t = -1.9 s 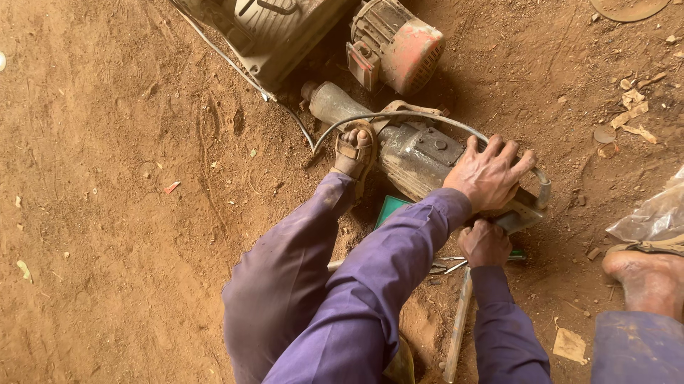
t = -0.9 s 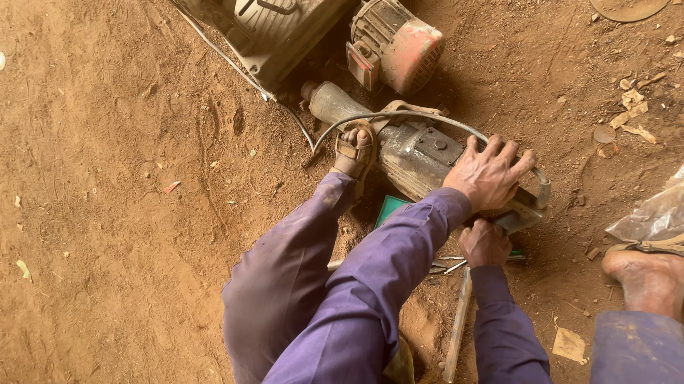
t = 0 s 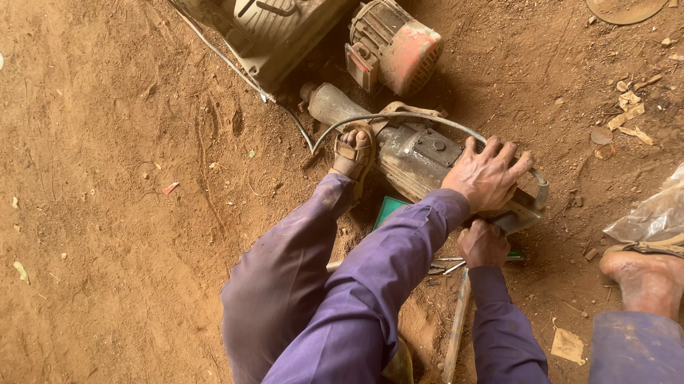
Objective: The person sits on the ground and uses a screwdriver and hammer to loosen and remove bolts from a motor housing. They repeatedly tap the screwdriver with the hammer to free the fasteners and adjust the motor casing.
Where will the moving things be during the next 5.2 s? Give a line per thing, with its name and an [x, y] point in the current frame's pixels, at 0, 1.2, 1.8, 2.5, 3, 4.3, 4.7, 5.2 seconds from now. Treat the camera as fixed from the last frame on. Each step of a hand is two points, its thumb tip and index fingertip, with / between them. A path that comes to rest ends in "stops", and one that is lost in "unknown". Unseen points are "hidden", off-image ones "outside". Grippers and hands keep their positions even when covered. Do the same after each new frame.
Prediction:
left hand: [510, 185]/[529, 153] [510, 186]/[528, 153] [511, 185]/[530, 153] [510, 187]/[528, 153] [510, 186]/[529, 152] [509, 187]/[529, 153] [507, 189]/[526, 152] [507, 183]/[513, 149]
right hand: [468, 228]/[474, 232] [468, 229]/[474, 232] [468, 230]/[475, 230] [470, 229]/[477, 229] [470, 228]/[476, 228] [471, 229]/[476, 230] [471, 232]/[477, 227] [468, 261]/[476, 262]

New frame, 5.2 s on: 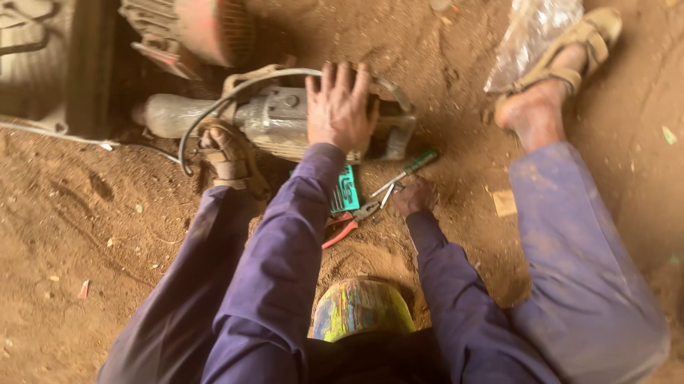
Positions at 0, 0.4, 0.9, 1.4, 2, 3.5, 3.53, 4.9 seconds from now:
grey electric demolition hammer: [284, 119] [282, 119] [280, 137] [282, 151] [285, 161] [281, 171] stops
L-shaped hex key: hidden hidden hidden hidden hidden [417, 178] [417, 178] [369, 212]
left hand: [373, 96]/[361, 59] [364, 100]/[350, 70] [345, 157]/[334, 120] [335, 213]/[318, 175] [332, 235]/[317, 205] [319, 230]/[333, 204] [322, 229]/[334, 203] [326, 220]/[327, 184]
right hand: [397, 181]/[405, 177] [402, 171]/[409, 165] [394, 138]/[381, 145] [370, 174]/[389, 153] [405, 178]/[404, 177] [408, 187]/[410, 188] [408, 186]/[408, 187] [364, 222]/[363, 221]

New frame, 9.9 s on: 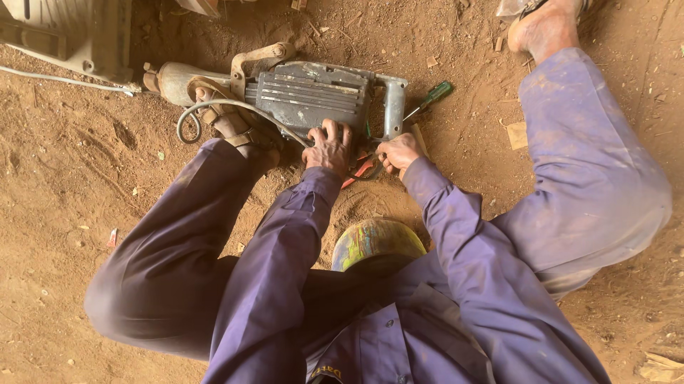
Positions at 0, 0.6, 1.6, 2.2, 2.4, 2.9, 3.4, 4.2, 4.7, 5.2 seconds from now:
L-shaped hex key: [379, 140] [377, 144] [377, 141] [368, 153] [369, 154] hidden hidden hidden hidden hidden
long metal pipe: [421, 147] [421, 147] [421, 147] [421, 147] [421, 147] [421, 147] [427, 160] [437, 163] [391, 252] [395, 240]
left hand: [334, 159]/[342, 123] [336, 155]/[343, 122] [345, 155]/[344, 121] [349, 151]/[350, 119] [358, 153]/[352, 119] [348, 145]/[352, 121] [338, 146]/[350, 115] [393, 198]/[389, 187] [368, 281]/[367, 272] [376, 267]/[374, 261]
right hand: [378, 149]/[381, 152] [380, 155]/[381, 160] [378, 152]/[381, 158] [371, 155]/[372, 155] [372, 159]/[367, 161] [368, 161]/[363, 167] [418, 162]/[437, 157] [434, 136]/[429, 140] [358, 199]/[356, 209] [361, 189]/[354, 198]

